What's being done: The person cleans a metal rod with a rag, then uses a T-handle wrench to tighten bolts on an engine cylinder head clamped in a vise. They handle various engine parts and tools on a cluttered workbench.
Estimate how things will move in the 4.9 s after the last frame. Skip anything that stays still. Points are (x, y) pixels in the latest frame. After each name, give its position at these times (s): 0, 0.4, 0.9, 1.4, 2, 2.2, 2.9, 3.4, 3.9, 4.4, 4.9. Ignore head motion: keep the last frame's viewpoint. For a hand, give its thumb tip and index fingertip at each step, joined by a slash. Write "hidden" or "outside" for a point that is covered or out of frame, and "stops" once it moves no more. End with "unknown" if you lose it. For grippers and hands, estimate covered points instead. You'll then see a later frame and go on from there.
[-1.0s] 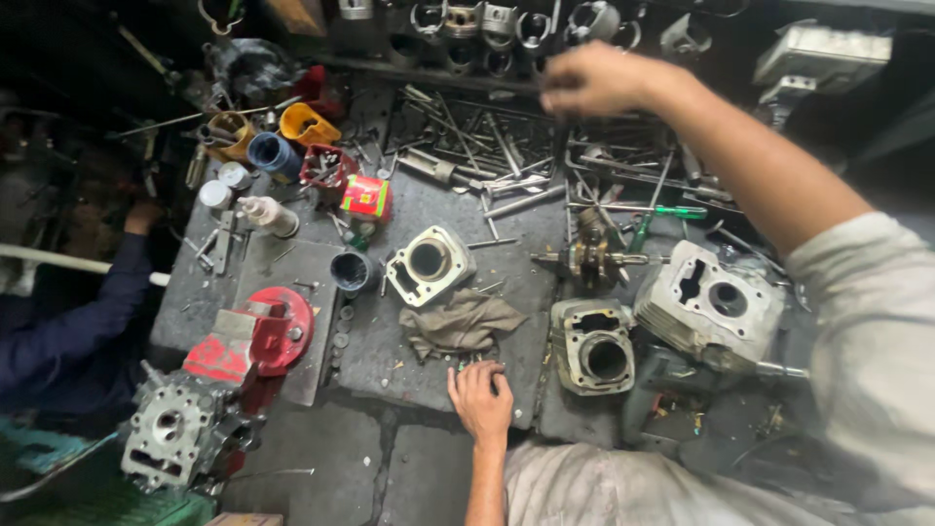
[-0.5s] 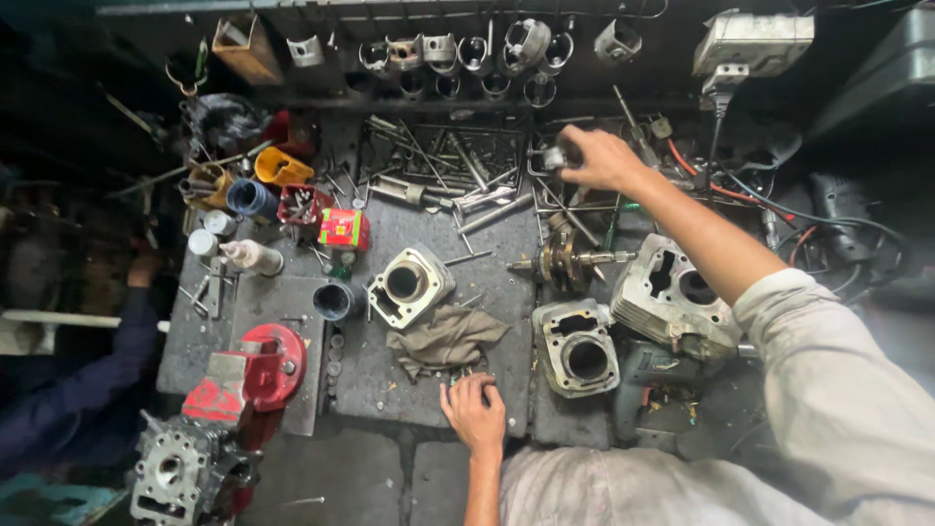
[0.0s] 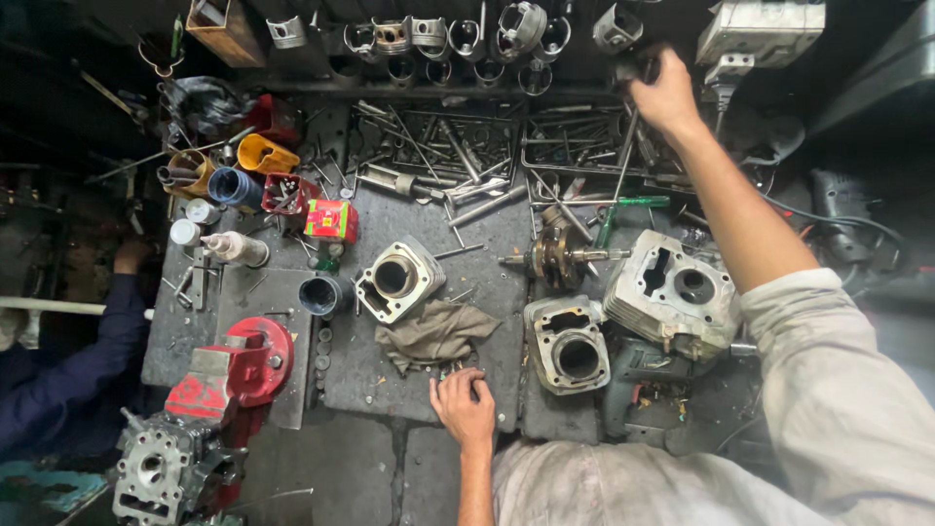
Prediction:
grey-brown rag: (435, 335) (435, 335) (435, 335) (435, 335) (435, 335) (435, 335) (435, 335) (435, 335) (435, 335) (399, 257) (401, 239)
thin metal rod: hidden hidden hidden hidden hidden hidden hidden hidden (419, 412) (340, 495) outside
left hand: (477, 379)/(480, 377) (475, 381)/(478, 378) (481, 386)/(478, 381) (451, 474)/(435, 455) (398, 475)/(420, 452) (382, 479)/(390, 461) (386, 450)/(390, 448) (418, 390)/(416, 388) (427, 409)/(421, 397) (347, 504)/(356, 495) outside
right hand: (623, 76)/(637, 56) (562, 129)/(562, 115) (529, 131)/(529, 105) (447, 362)/(452, 357) (419, 390)/(409, 364) (415, 371)/(403, 342) (411, 355)/(403, 323) unknown

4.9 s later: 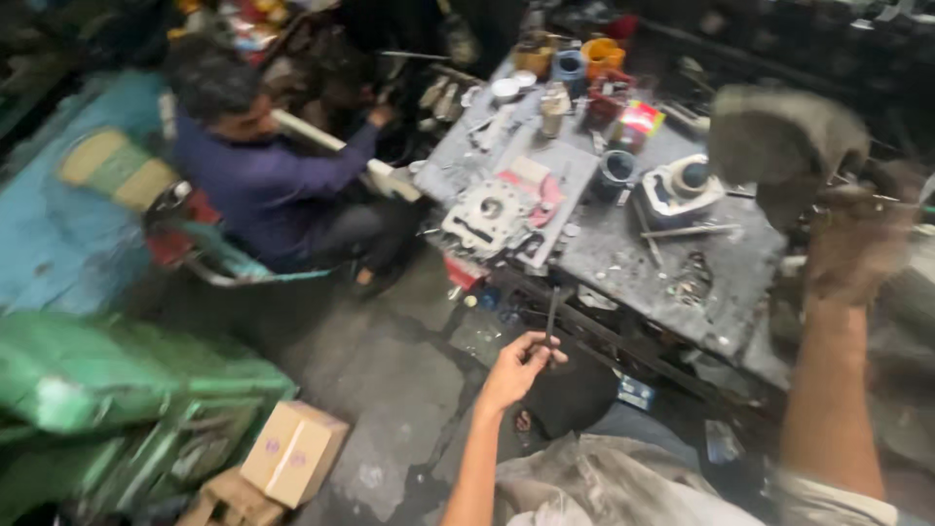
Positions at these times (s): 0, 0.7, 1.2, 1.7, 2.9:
grey-brown rag: (786, 146) (680, 234) (882, 143) (778, 173) (778, 173)
thin metal rod: (552, 317) (711, 207) (714, 233) (589, 247) hidden
left hand: (553, 354)/(560, 348) (696, 231)/(683, 238) (689, 250)/(680, 257) (580, 232)/(570, 233) (529, 261)/(509, 212)
right hand: (854, 227)/(855, 210) (716, 223)/(712, 206) (917, 143)/(909, 139) (591, 262)/(576, 250) (531, 280)/(520, 275)

